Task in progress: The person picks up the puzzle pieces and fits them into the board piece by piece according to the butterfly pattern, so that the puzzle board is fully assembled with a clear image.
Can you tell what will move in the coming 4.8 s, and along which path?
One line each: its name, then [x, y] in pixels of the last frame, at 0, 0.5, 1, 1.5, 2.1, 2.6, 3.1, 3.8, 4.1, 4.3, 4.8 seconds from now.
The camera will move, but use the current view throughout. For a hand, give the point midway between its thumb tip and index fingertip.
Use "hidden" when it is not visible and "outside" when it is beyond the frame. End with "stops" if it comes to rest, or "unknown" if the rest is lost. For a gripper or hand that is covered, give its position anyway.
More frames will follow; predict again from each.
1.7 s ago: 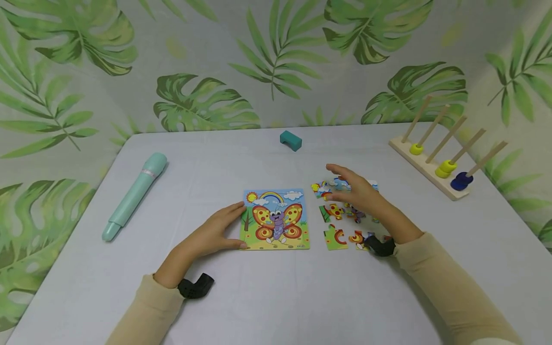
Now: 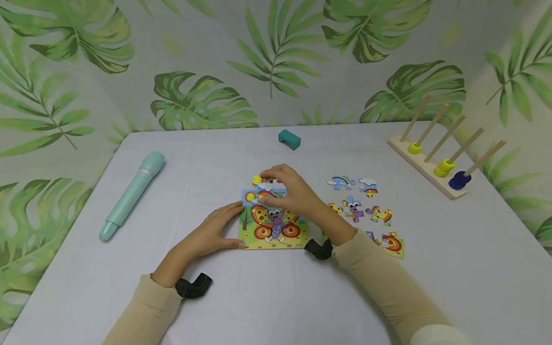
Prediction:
sun corner puzzle piece: [266, 185] [256, 200] [256, 200] [253, 199] stops
rainbow puzzle piece: [342, 182] [342, 182] [342, 182] [342, 182] [342, 182] [342, 182] [342, 182] [340, 183] [342, 182] [340, 177] [299, 182]
right hand: [264, 188] [260, 202] [264, 202] [260, 200] [259, 199] [300, 172] [338, 169] [338, 181] [338, 182] [336, 177] [296, 184]

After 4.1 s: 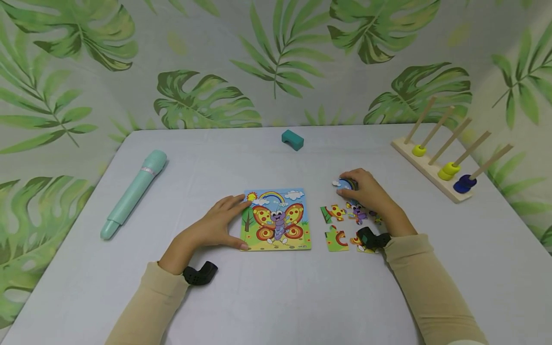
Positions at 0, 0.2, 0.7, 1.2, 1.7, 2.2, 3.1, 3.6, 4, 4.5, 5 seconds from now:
rainbow puzzle piece: [345, 184] [344, 178] [303, 183] [274, 200] [270, 200] [270, 199] [272, 198] stops
right hand: [341, 184] [339, 178] [299, 185] [274, 199] [271, 200] [270, 200] [278, 200] [277, 199] [308, 177] [367, 174] [370, 185]

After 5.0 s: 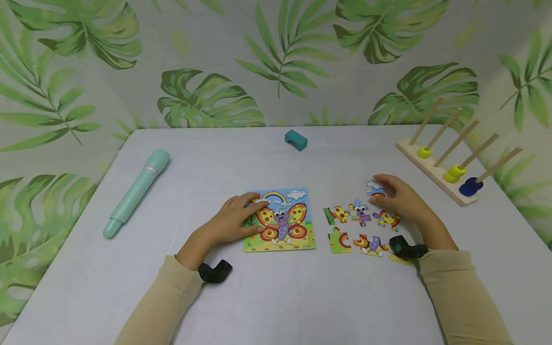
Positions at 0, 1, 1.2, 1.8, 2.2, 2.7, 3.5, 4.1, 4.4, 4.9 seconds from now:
cloud corner puzzle piece: [375, 189] [364, 181] [343, 184] [297, 200] [296, 200] [297, 199] stops
right hand: [374, 186] [360, 183] [340, 186] [294, 201] stops

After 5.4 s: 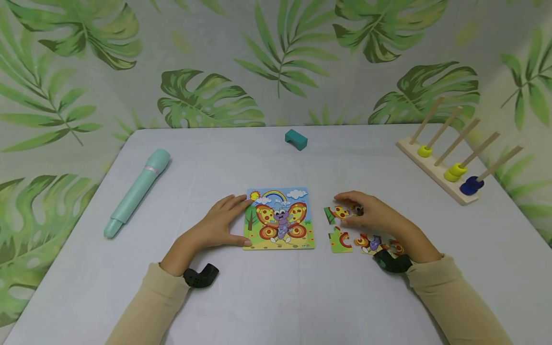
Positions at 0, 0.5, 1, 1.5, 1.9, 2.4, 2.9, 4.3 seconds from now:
tree and wing puzzle piece: [337, 214] [338, 214] [328, 200] [262, 215] stops
right hand: [339, 209] [338, 214] [329, 203] [277, 215] [266, 216] stops

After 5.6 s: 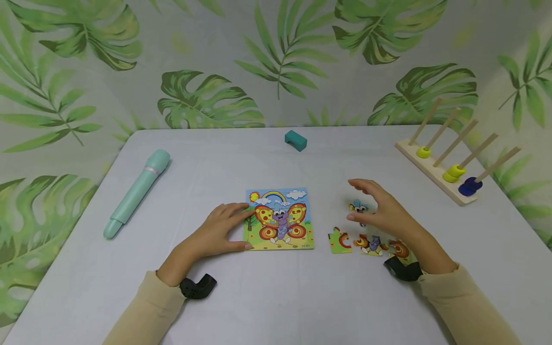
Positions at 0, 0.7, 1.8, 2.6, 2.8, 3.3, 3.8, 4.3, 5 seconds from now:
butterfly face puzzle piece: [360, 209] [361, 213] [349, 200] [283, 215] stops
right hand: [351, 199] [358, 211] [348, 203] [281, 215] [278, 216] [277, 216] [279, 215] [278, 216] [349, 197]

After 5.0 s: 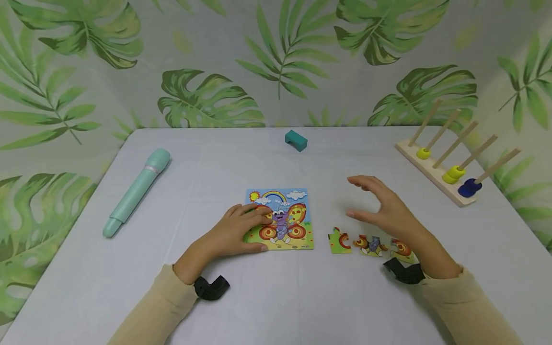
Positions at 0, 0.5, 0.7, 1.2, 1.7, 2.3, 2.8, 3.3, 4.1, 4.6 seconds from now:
yellow wing puzzle piece with purple tab: [387, 220] [387, 220] [387, 220] [387, 217] [336, 205] [296, 216] stops
right hand: [350, 198] [376, 210] [379, 214] [381, 217] [333, 207] [293, 217] [290, 217] [300, 211] [300, 210] [329, 213]

